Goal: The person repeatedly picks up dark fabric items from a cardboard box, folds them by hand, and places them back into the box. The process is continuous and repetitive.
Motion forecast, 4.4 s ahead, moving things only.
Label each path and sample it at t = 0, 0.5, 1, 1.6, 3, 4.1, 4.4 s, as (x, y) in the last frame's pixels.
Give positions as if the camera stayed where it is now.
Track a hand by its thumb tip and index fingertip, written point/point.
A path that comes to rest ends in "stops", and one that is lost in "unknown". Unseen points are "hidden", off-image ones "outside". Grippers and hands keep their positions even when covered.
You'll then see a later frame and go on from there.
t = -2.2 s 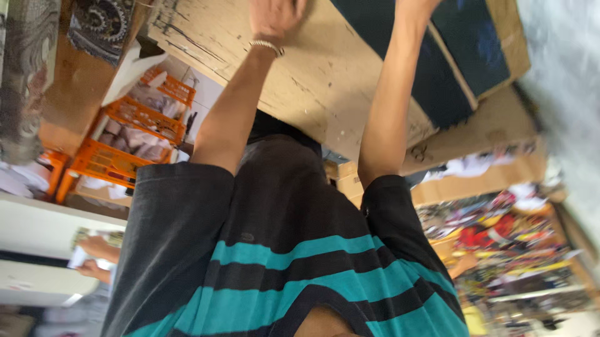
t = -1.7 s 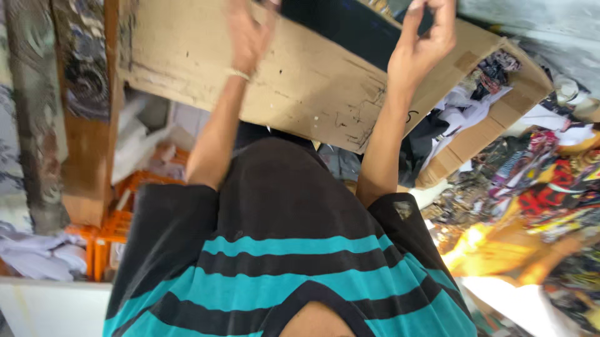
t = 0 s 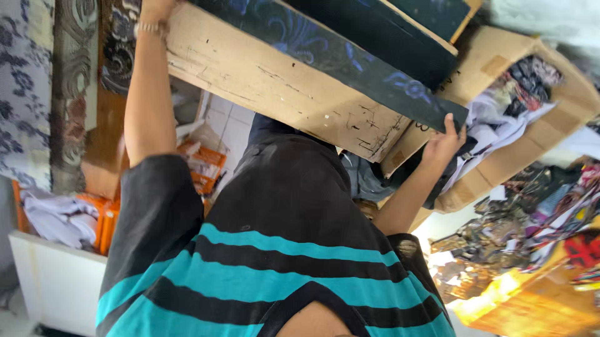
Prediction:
navy fabric strip with blue floral pattern: (314, 47) (346, 20) (332, 34) stops
plain black fabric strip: hidden hidden hidden hidden (372, 198) (340, 123) (282, 99)
right hand: (451, 115)/(460, 109) (440, 74)/(445, 67) (444, 109)/(461, 106) (393, 178)/(401, 185) (372, 166)/(383, 154) (318, 154)/(323, 137) (303, 183)/(303, 164)

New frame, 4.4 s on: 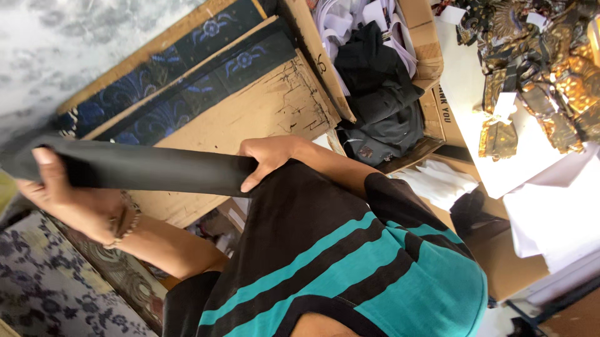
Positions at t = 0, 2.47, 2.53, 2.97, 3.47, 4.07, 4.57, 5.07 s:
plain black fabric strip: (141, 167) (268, 65) (269, 65) (278, 64) (278, 65) (220, 70) stops
right hand: (246, 190)/(240, 180) (273, 8)/outside (271, 9)/outside (278, 5)/outside (281, 39)/(275, 26) (324, 73)/(322, 68) (266, 77)/(262, 73) (64, 103)/(53, 99)

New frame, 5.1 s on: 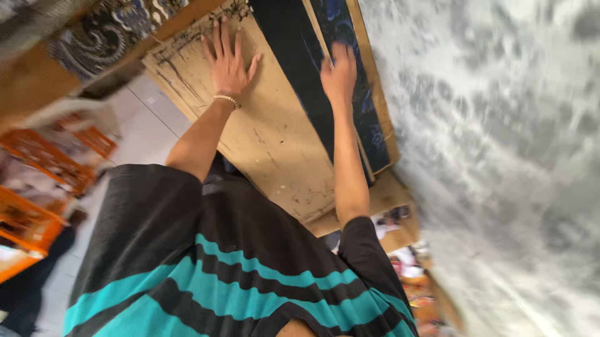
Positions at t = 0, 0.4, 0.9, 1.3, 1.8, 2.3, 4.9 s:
navy fabric strip with blue floral pattern: (358, 84) (346, 28) (338, 24) (375, 104) (394, 237) outside (313, 156)
left hand: (264, 45)/(239, 14) (258, 42)/(240, 16) (257, 46)/(239, 21) (255, 58)/(232, 35) (395, 232)/(404, 217) outside unknown
right hand: (327, 50)/(332, 40) outside outside (417, 90)/(419, 89) (385, 245)/(387, 247) (333, 336)/(345, 328) (340, 202)/(345, 202)

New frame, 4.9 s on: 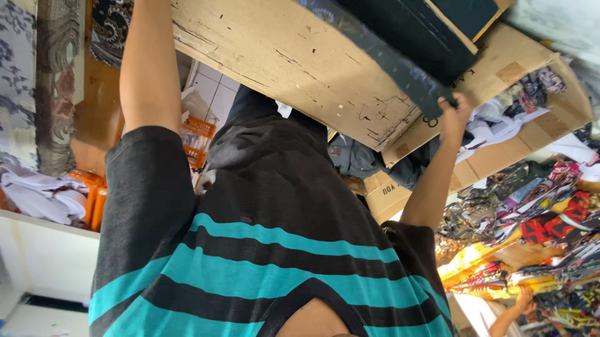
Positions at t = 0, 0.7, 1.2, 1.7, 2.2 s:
navy fabric strip with blue floral pattern: (367, 45) (388, 42) outside stops
right hand: (438, 96)/(445, 94) (457, 84)/(468, 72) (415, 158)/(421, 158) (418, 180)/(429, 188) (432, 173)/(436, 177)

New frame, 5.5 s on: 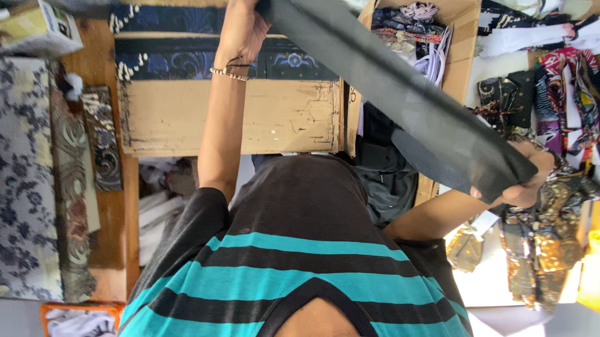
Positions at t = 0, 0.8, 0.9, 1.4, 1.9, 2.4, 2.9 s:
plain black fabric strip: (398, 94) (380, 105) (382, 116) (418, 118) (436, 122) (429, 114) (417, 116)
left hand: outside (246, 61)/(249, 63) (249, 72)/(252, 78) (238, 128)/(242, 136) (223, 172)/(236, 184) (229, 168)/(226, 182) (239, 173)/(231, 181)
right hand: (508, 189)/(518, 175) (512, 156)/(517, 138) (518, 155)/(516, 134) (507, 149)/(530, 122) (485, 125)/(500, 115) (477, 120)/(480, 129) (462, 120)/(452, 133)

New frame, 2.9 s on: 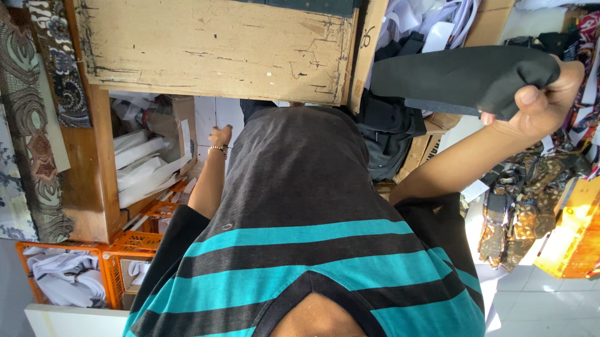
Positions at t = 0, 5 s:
plain black fabric strip: (464, 80) outside
left hand: (230, 118)/(221, 125) (167, 4)/outside

